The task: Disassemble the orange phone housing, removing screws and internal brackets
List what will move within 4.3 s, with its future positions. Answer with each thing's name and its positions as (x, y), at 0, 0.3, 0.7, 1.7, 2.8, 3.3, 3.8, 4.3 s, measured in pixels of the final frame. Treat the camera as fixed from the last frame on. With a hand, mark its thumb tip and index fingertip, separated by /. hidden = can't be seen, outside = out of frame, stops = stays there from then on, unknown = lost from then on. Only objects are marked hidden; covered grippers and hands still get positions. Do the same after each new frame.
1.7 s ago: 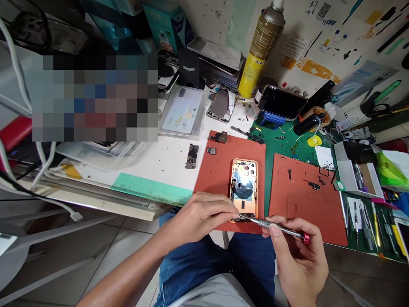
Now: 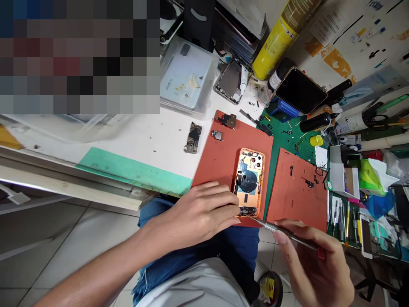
silver screwdriver with red cap: (289, 235) (285, 233) (283, 234) (289, 241) (271, 239) (269, 236) stops
left hand: (241, 219)/(241, 216) (240, 216)/(242, 211) (238, 213)/(241, 215) (239, 220)/(235, 217) (234, 209)/(231, 217) (232, 207)/(230, 217) (233, 207)/(231, 217) (235, 209)/(231, 217)
right hand: (279, 236)/(292, 234) (279, 235)/(296, 235) (278, 236)/(292, 236) (278, 235)/(291, 238) (266, 240)/(264, 235) (266, 232)/(263, 238) (264, 230)/(261, 233) (263, 230)/(260, 235)

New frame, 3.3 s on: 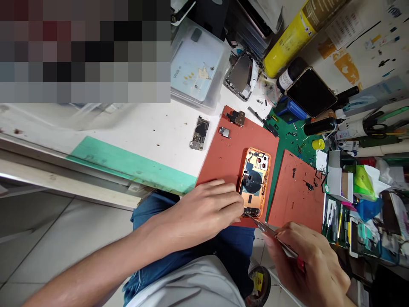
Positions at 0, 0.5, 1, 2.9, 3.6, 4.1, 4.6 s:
silver screwdriver with red cap: (277, 240) (279, 240) (279, 240) (321, 219) (281, 215) (284, 221) (290, 229)
left hand: (238, 208)/(235, 218) (239, 208)/(236, 218) (242, 210)/(237, 218) (233, 208)/(241, 205) (245, 212)/(249, 212) stops
right hand: (273, 235)/(273, 242) (272, 233)/(272, 237) (271, 233)/(271, 239) (325, 218)/(327, 223) (284, 206)/(286, 213) (283, 214)/(288, 218) (281, 222)/(293, 228)

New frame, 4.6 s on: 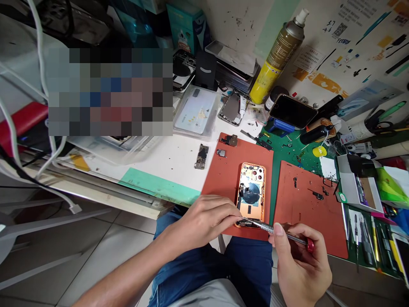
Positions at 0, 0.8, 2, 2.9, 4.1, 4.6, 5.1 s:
silver screwdriver with red cap: (284, 235) (290, 246) (265, 245) (260, 243) (271, 238) (260, 244) (260, 242)
left hand: (240, 218)/(243, 220) (241, 231)/(243, 219) (238, 223)/(239, 221) (235, 219)/(237, 221) (236, 222)/(238, 221) (232, 218)/(238, 221) (233, 218)/(236, 222)
right hand: (274, 227)/(290, 234) (276, 237)/(289, 242) (258, 250)/(255, 245) (262, 243)/(256, 249) (270, 235)/(268, 230) (263, 245)/(252, 238) (259, 239)/(253, 243)

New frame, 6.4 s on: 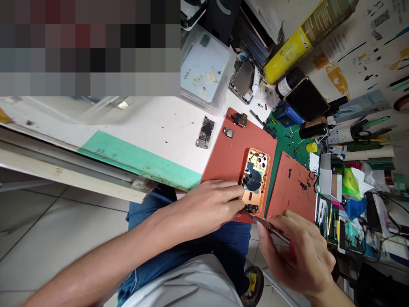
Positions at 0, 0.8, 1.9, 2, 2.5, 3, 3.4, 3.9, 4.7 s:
silver screwdriver with red cap: (273, 229) (273, 234) (281, 234) (278, 235) (272, 236) (273, 235) (272, 235) (272, 236) (272, 228)
right hand: (267, 224)/(264, 226) (265, 221)/(264, 234) (273, 222)/(276, 230) (270, 226)/(273, 231) (266, 232)/(263, 235) (266, 226)/(263, 228) (266, 226)/(262, 228) (265, 227)/(263, 238) (265, 225)/(266, 224)

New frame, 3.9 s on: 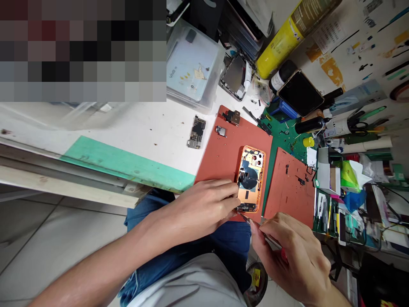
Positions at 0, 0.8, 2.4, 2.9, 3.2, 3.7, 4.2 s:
silver screwdriver with red cap: (267, 235) (268, 227) (339, 243) (335, 216) (322, 198) hidden hidden
left hand: (235, 205)/(240, 208) (233, 205)/(244, 204) (240, 209)/(247, 204) unknown
right hand: (261, 227)/(258, 238) (260, 224)/(260, 223) (330, 240)/(337, 245) (332, 219)/(324, 215) (318, 208)/(309, 200) (303, 182)/(298, 177) (298, 180)/(298, 181)

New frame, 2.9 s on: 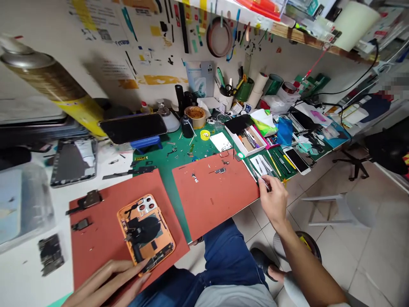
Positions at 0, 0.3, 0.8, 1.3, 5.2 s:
silver screwdriver with red cap: (259, 177) (244, 171) hidden hidden (247, 177)
small dark phone part with flex cable: (220, 171) (220, 171) (220, 171) (221, 171) (205, 204)
right hand: (260, 181)/(258, 180) (248, 181)/(242, 179) (225, 171)/(219, 171) (224, 171)/(222, 173) (235, 191)/(253, 181)

